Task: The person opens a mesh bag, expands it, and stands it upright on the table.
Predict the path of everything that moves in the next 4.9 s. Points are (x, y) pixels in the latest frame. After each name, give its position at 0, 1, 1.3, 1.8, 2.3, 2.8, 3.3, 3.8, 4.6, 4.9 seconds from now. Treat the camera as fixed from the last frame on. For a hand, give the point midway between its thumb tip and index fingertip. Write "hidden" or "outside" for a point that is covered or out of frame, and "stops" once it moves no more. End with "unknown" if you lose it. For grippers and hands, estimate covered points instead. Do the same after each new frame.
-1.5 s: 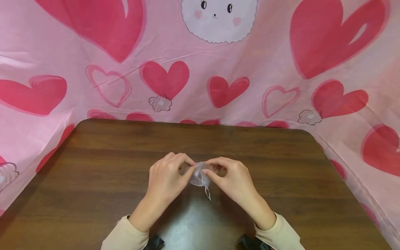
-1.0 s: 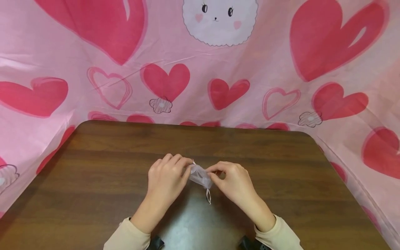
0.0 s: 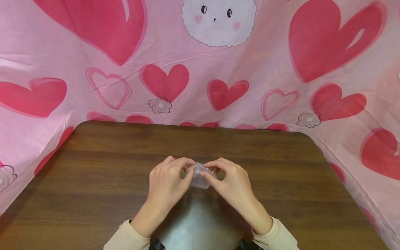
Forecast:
left hand: (193, 166) (191, 172) (192, 174) (192, 173) (198, 175) (191, 166) (192, 167) (195, 173) (186, 166) (187, 166)
right hand: (203, 173) (210, 171) (210, 173) (208, 171) (208, 173) (208, 174) (213, 169) stops

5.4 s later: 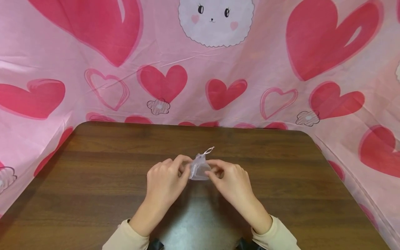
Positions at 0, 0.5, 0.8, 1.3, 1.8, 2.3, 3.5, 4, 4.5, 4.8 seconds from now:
small white mesh drawstring bag: (199, 169) (199, 167) (201, 170) (201, 171) (199, 175) (201, 175) (197, 179) (200, 176) (200, 173) (198, 166)
left hand: (187, 165) (185, 166) (193, 168) (193, 172) (192, 169) (193, 167) (193, 170) (192, 170) (189, 169) (191, 172)

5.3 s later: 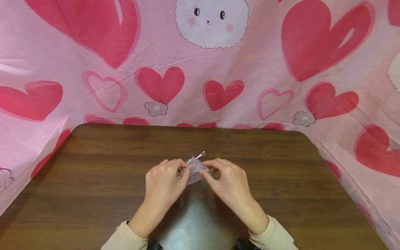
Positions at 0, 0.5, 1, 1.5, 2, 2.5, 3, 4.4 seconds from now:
small white mesh drawstring bag: (195, 171) (196, 171) (195, 175) (196, 172) (196, 173) (198, 175) stops
left hand: (186, 170) (188, 168) (189, 169) (185, 168) (184, 168) (195, 171) (189, 171) (194, 170)

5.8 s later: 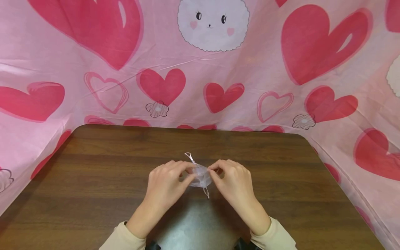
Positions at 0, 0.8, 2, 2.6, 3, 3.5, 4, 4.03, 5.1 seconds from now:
small white mesh drawstring bag: (199, 176) (194, 177) (196, 169) (196, 167) (197, 173) (195, 170) (193, 162) (193, 162) (201, 160)
left hand: (195, 173) (186, 167) (187, 168) (188, 165) (192, 170) (186, 165) (181, 163) (181, 163) (188, 169)
right hand: (210, 172) (202, 174) (206, 168) (206, 167) (205, 170) (204, 170) (208, 167) (208, 167) (214, 160)

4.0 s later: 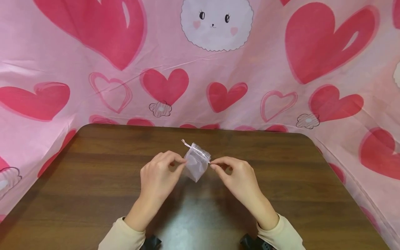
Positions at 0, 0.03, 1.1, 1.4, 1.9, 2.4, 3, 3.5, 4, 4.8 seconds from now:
small white mesh drawstring bag: (196, 162) (196, 163) (205, 160) (208, 160) (203, 166) (197, 181) (194, 187) (195, 190) (196, 190) (199, 189)
left hand: (184, 163) (184, 163) (191, 169) (196, 173) (185, 164) (189, 163) (193, 181) (189, 182) (189, 184) (195, 180)
right hand: (212, 167) (212, 167) (217, 160) (220, 159) (215, 166) (208, 178) (207, 185) (207, 184) (204, 181) (205, 182)

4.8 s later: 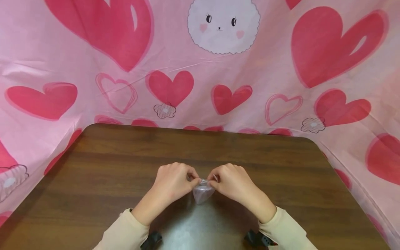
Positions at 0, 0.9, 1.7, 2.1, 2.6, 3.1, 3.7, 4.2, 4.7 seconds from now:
small white mesh drawstring bag: (202, 191) (204, 190) (204, 188) (203, 186) (203, 185) (206, 184) (208, 181) stops
left hand: (199, 182) (193, 183) (198, 180) (198, 175) (196, 174) (195, 177) (198, 176) (203, 171) (205, 170)
right hand: (209, 184) (211, 185) (210, 178) (206, 174) (210, 181) (216, 179) (217, 178) (215, 172) (214, 169)

